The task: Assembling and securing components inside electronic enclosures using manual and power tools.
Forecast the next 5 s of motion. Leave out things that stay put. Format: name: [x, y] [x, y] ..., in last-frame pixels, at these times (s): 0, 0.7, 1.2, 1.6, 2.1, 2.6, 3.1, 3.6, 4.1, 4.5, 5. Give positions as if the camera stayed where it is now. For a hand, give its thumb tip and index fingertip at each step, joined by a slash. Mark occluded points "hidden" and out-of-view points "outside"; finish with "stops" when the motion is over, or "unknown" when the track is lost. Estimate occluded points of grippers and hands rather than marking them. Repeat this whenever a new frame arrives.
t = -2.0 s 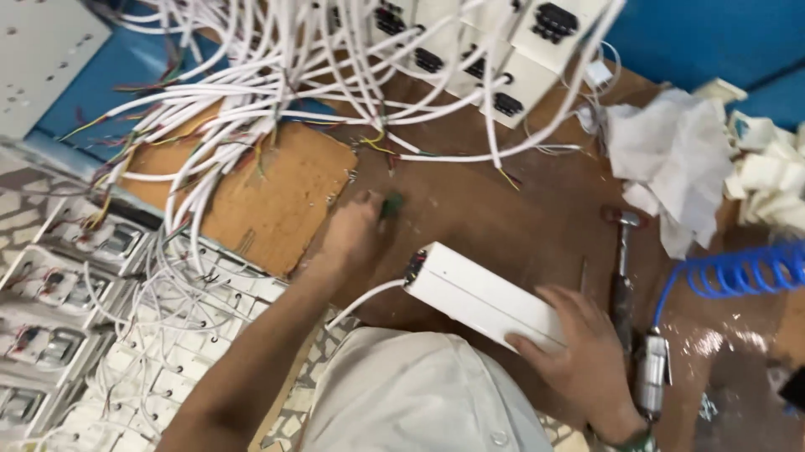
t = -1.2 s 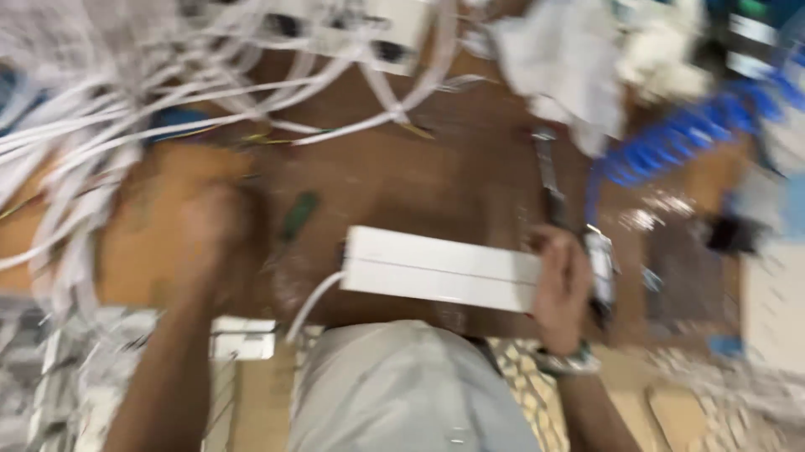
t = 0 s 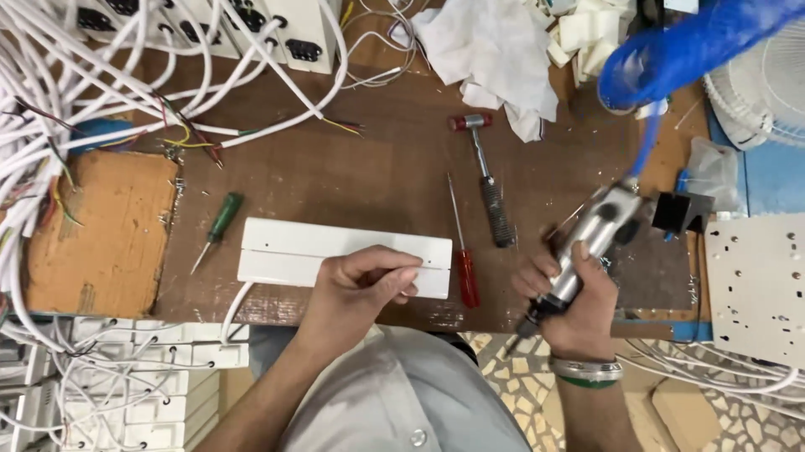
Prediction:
white rectangular enclosure with cable: [345, 255] [345, 255] [338, 254] [332, 251] [325, 251] [323, 248] [316, 247] stops
silver pneumatic screwdriver with blue hose: [585, 251] [621, 230] [604, 237] [582, 264] [575, 263] [530, 236] [544, 202] [555, 237] [548, 234] [549, 231] [539, 228]
left hand: [410, 273]/[416, 265] [431, 274]/[439, 260] [436, 287]/[440, 278] [429, 297]/[428, 270] [421, 299]/[420, 256] [419, 265]/[413, 217] [421, 270]/[407, 207] [430, 265]/[416, 207] stops
right hand: [587, 239]/[563, 246] [627, 212]/[605, 184] [612, 221]/[591, 190] [576, 255]/[564, 222] [575, 249]/[563, 217] [488, 230]/[492, 191] [536, 185]/[525, 160] [526, 224]/[528, 190] [527, 223]/[526, 187] [531, 220]/[528, 184] [516, 213]/[516, 184]

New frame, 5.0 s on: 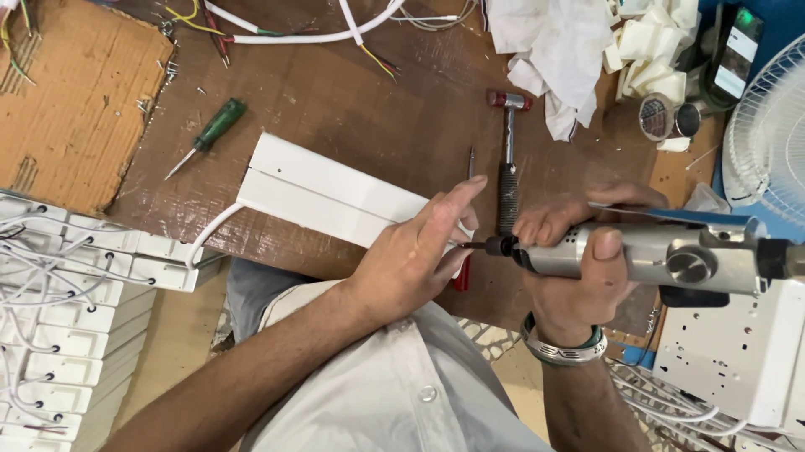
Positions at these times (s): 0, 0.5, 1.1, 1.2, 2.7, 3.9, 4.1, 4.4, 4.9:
silver pneumatic screwdriver with blue hose: [633, 254] [639, 255] [588, 234] [584, 233] [578, 242] [546, 233] [553, 233] [550, 235] [552, 223]
left hand: [457, 255]/[476, 183] [457, 249]/[472, 177] [447, 239]/[464, 181] [448, 239]/[464, 179] [447, 271]/[444, 212] [444, 278]/[443, 220] stops
right hand: [607, 230]/[609, 198] [622, 233]/[622, 200] [559, 224]/[563, 187] [552, 221]/[558, 184] [519, 227]/[518, 195] [490, 218]/[489, 203] [505, 216]/[509, 197] [495, 218]/[493, 205] [492, 217]/[489, 204]

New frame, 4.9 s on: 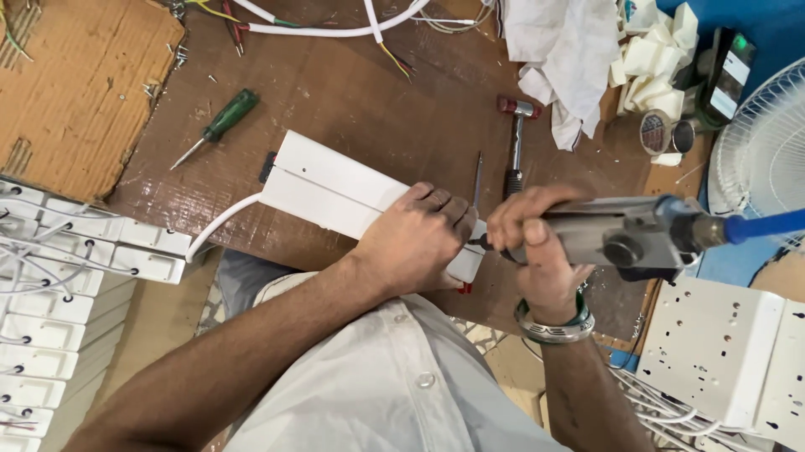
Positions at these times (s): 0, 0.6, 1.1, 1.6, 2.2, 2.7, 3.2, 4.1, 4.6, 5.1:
white rectangular enclosure with cable: [374, 208] [371, 209] [377, 208] [382, 216] [377, 215] [379, 213] [373, 218] [400, 219] [459, 244] [274, 207]
silver pneumatic screwdriver with blue hose: [589, 236] [581, 251] [588, 247] [614, 230] [614, 266] [553, 243] [544, 252] stops
long red-handled screwdriver: [475, 203] [475, 203] [475, 203] [475, 203] [475, 203] [475, 203] [475, 203] [475, 203] [488, 302] [497, 373]
left hand: [456, 278]/[454, 224] [453, 283]/[454, 225] [459, 278]/[467, 220] [465, 256]/[468, 246] [462, 242]/[453, 231] [467, 242]/[467, 220] [420, 166]/[396, 153] [114, 140]/[120, 140] [131, 137]/[129, 128] [255, 204]/[261, 161]
right hand: [524, 226]/[518, 212] [514, 234]/[513, 238] [523, 229]/[529, 206] [646, 203]/[616, 199] [609, 241]/[599, 252] [533, 253]/[566, 249] [520, 239]/[543, 220] [486, 258]/[497, 240] [504, 259]/[510, 259] [484, 358]/[483, 377]

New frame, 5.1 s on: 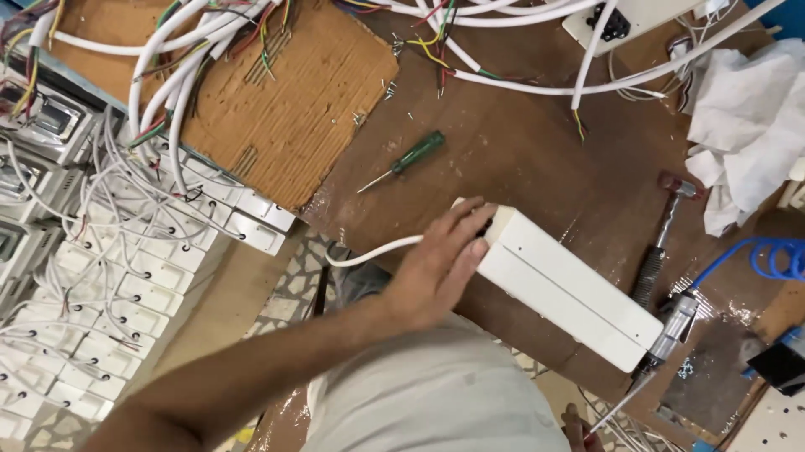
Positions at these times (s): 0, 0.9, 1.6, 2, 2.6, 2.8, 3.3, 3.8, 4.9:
white rectangular enclosure with cable: [560, 289] [571, 292] [556, 283] [581, 285] stops
long red-handled screwdriver: [594, 431] [622, 386] [675, 388] [714, 404] [744, 392] [705, 388] [758, 391] [801, 443] [755, 399]
left hand: [480, 251]/[486, 208] [500, 235]/[500, 218] [547, 230]/[543, 214] [751, 317]/[767, 293] outside [755, 240]/[756, 236] [738, 241]/[737, 241] [789, 232]/[779, 230] [363, 209]/[366, 203]
right hand: [570, 407]/[561, 422] [640, 356]/[622, 350] [624, 351]/[589, 347] [626, 365]/[621, 381] [660, 363]/[655, 378] [658, 369]/[626, 368] [686, 361]/[671, 376] [703, 389]/[687, 401] [659, 333]/[672, 316]

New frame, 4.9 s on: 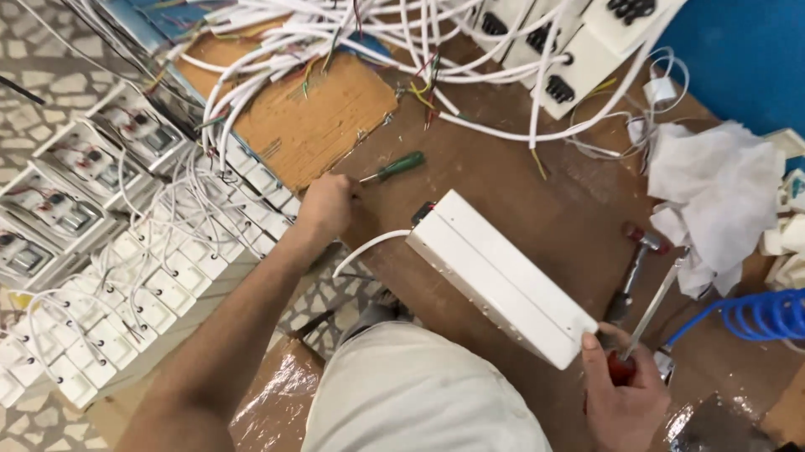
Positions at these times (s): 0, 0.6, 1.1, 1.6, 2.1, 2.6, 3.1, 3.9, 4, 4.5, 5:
long red-handled screwdriver: [626, 354] [639, 350] [683, 337] [727, 389] [685, 386] [652, 444] [654, 450] outside outside [654, 413] [546, 311]
left hand: [346, 202]/[351, 200] [345, 193]/[356, 184] [353, 188]/[349, 193] [339, 197]/[334, 201] [349, 186]/[349, 190] [522, 271]/[535, 269] [536, 289]/[548, 288] [535, 297]/[549, 292] [533, 296]/[546, 292] [525, 272]/[539, 268] [542, 261]/[536, 301]
right hand: [589, 343]/[606, 331] [600, 344]/[616, 337] [667, 375]/[724, 355] [712, 433]/[763, 414] [677, 434]/[716, 416] outside outside outside outside outside/[677, 433] [559, 375]/[605, 357]

